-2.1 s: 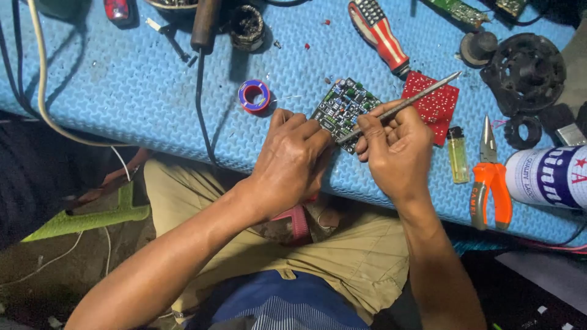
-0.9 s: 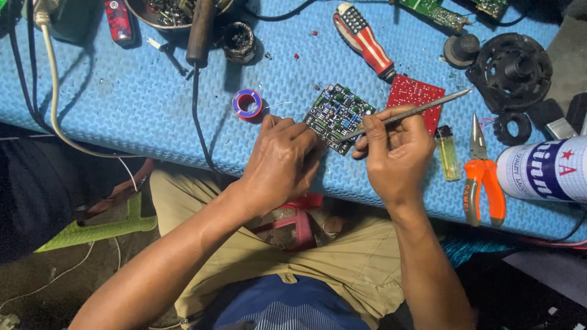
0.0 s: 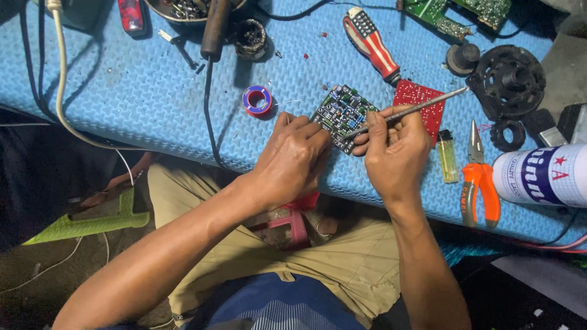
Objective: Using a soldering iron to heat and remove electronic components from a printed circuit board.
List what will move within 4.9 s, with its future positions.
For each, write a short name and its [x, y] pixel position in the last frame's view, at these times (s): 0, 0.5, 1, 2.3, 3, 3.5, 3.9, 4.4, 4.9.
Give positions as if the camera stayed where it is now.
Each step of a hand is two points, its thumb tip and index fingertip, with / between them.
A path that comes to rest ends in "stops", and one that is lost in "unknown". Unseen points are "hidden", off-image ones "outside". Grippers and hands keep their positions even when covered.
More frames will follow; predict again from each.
long thin metal screwdriver shaft: [405, 113] [410, 115] [415, 116] [400, 168] [430, 138] [412, 121] [403, 111] [402, 111] [398, 114]
left hand: [323, 149]/[322, 153] [324, 151]/[322, 150] [329, 150]/[327, 155] [340, 159]/[341, 159] [329, 147]/[323, 147] [329, 150]/[322, 147] [328, 148]/[323, 148] [326, 156]/[322, 149] [325, 157]/[320, 151]
right hand: [376, 114]/[378, 119] [378, 115]/[382, 118] [384, 115]/[387, 120] [361, 142]/[357, 146] [399, 129]/[394, 132] [367, 124]/[376, 125] [361, 121]/[368, 120] [361, 120]/[367, 120] [356, 124]/[365, 124]

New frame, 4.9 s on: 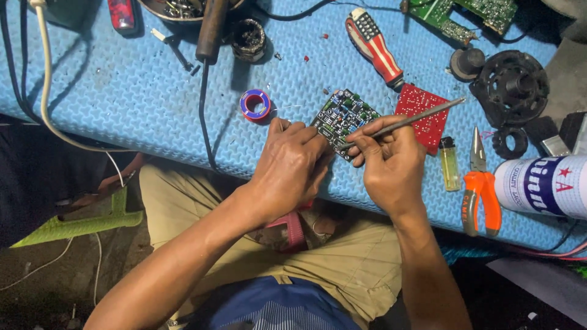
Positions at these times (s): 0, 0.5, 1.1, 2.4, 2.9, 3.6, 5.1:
long thin metal screwdriver shaft: [404, 123] [408, 124] [431, 130] [412, 127] [409, 128] [415, 146] [414, 135]
left hand: [326, 165]/[321, 159] [325, 166]/[321, 160] [329, 159]/[321, 159] [322, 158]/[325, 161] [322, 159]/[324, 160] [340, 163]/[333, 170] [331, 151]/[331, 158]
right hand: [359, 132]/[368, 132] [363, 131]/[372, 134] [380, 128]/[390, 129] [371, 131]/[379, 133] [368, 132]/[378, 134] [362, 152]/[353, 147] [373, 134]/[371, 135]

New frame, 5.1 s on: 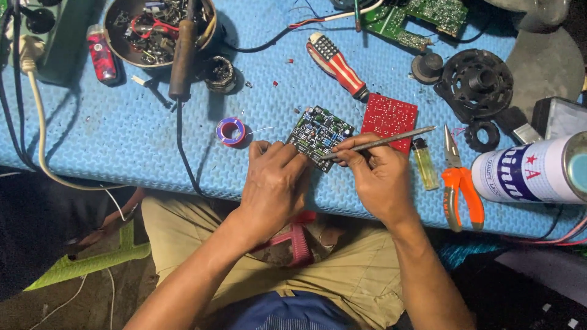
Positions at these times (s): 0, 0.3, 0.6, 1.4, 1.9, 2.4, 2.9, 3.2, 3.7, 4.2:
long thin metal screwdriver shaft: [377, 143] [377, 134] [369, 133] [369, 131] [367, 133] [373, 134] [372, 133] [373, 136] [402, 146] [415, 217]
left hand: [304, 167]/[304, 174] [301, 173]/[303, 176] [299, 178]/[304, 175] [300, 175]/[304, 176] [302, 174]/[306, 175] [302, 172]/[305, 175] [303, 172]/[307, 174] [305, 173]/[307, 175] [303, 183]/[306, 180] [305, 214]/[310, 210]
right hand: [340, 146]/[338, 148] [340, 142]/[341, 146] [335, 144]/[336, 148] [337, 142]/[336, 145] [332, 145]/[334, 148] [339, 142]/[339, 144] [338, 140]/[339, 143] [341, 141]/[339, 144] [358, 142]/[356, 147] [357, 209]/[373, 206]

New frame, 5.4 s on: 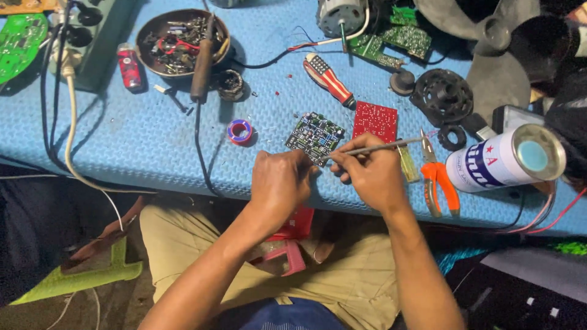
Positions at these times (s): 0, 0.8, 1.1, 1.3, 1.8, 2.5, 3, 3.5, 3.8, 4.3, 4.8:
long thin metal screwdriver shaft: [371, 148] [367, 142] [367, 144] [367, 143] [367, 143] [369, 141] [360, 162] [354, 167] [354, 164] [365, 149] [369, 145]
left hand: [309, 171]/[310, 168] [306, 169]/[307, 169] [305, 167]/[307, 167] [308, 166]/[309, 169] [307, 170]/[308, 168] [306, 171]/[306, 170] [302, 161]/[300, 165] [306, 160]/[302, 159] [308, 163]/[308, 161] [302, 162]/[302, 165] [300, 165]/[302, 172]
right hand: [332, 154]/[338, 153] [332, 154]/[336, 149] [333, 153]/[339, 151] [332, 152]/[338, 150] [332, 153]/[339, 150] [331, 153]/[340, 152] [327, 145]/[324, 146] [324, 152]/[325, 153] [323, 153]/[325, 155] [334, 144]/[339, 142] [338, 147]/[351, 146]

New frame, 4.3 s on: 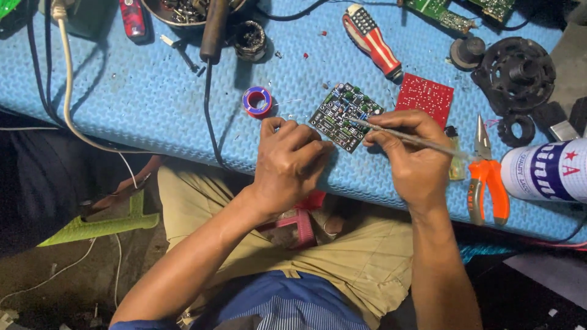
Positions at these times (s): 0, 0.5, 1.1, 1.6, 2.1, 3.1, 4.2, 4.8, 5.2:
long thin metal screwdriver shaft: [411, 138] [415, 133] [414, 126] [413, 126] [412, 124] [412, 128] [405, 130] stops
left hand: [330, 147]/[329, 150] [327, 148]/[329, 158] [332, 149]/[335, 160] [320, 153]/[328, 155] [324, 150]/[327, 154] stops
right hand: [371, 127]/[378, 125] [375, 131]/[392, 131] [372, 129]/[390, 128] [371, 128]/[389, 128] [372, 127]/[387, 126] [373, 129]/[387, 127] stops

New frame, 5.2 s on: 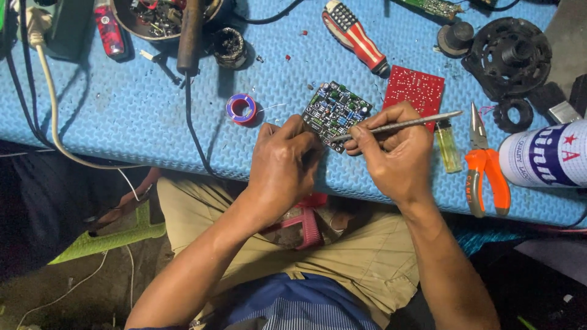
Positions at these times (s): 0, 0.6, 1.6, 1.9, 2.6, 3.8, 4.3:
long thin metal screwdriver shaft: [395, 126] [396, 124] [397, 127] [411, 127] [405, 127] [395, 122] [399, 123]
right hand: [357, 126]/[372, 127] [355, 127]/[370, 127] [355, 128]/[372, 127] [366, 124]/[384, 125] [361, 126]/[380, 127] [355, 125]/[378, 121] [359, 126]/[382, 120]

